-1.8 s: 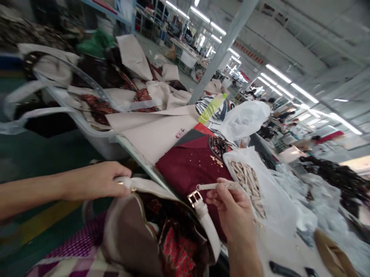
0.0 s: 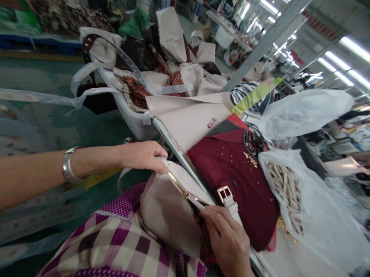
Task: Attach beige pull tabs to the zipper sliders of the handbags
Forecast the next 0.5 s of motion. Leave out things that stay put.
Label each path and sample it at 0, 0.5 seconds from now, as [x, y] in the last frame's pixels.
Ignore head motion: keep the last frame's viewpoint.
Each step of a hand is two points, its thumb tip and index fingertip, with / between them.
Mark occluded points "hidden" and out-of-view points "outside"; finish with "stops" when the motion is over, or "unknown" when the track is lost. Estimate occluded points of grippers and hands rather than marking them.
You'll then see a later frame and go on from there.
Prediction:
left hand: [168, 173]/[156, 170] [177, 186]/[159, 180]
right hand: [208, 214]/[199, 213] [196, 207]/[193, 207]

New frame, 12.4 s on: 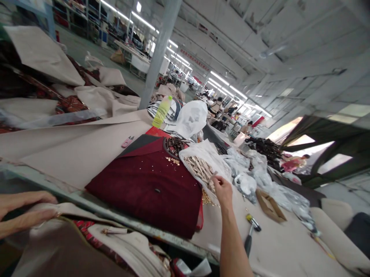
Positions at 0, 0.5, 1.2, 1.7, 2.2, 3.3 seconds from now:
beige pull tab: hidden hidden [143, 194] [26, 266] [52, 261] [101, 253]
right hand: [213, 176]/[213, 179] [194, 178]/[196, 178] [140, 196]/[147, 196] [2, 271]/[52, 257] [33, 265]/[76, 256] [96, 254]/[116, 243]

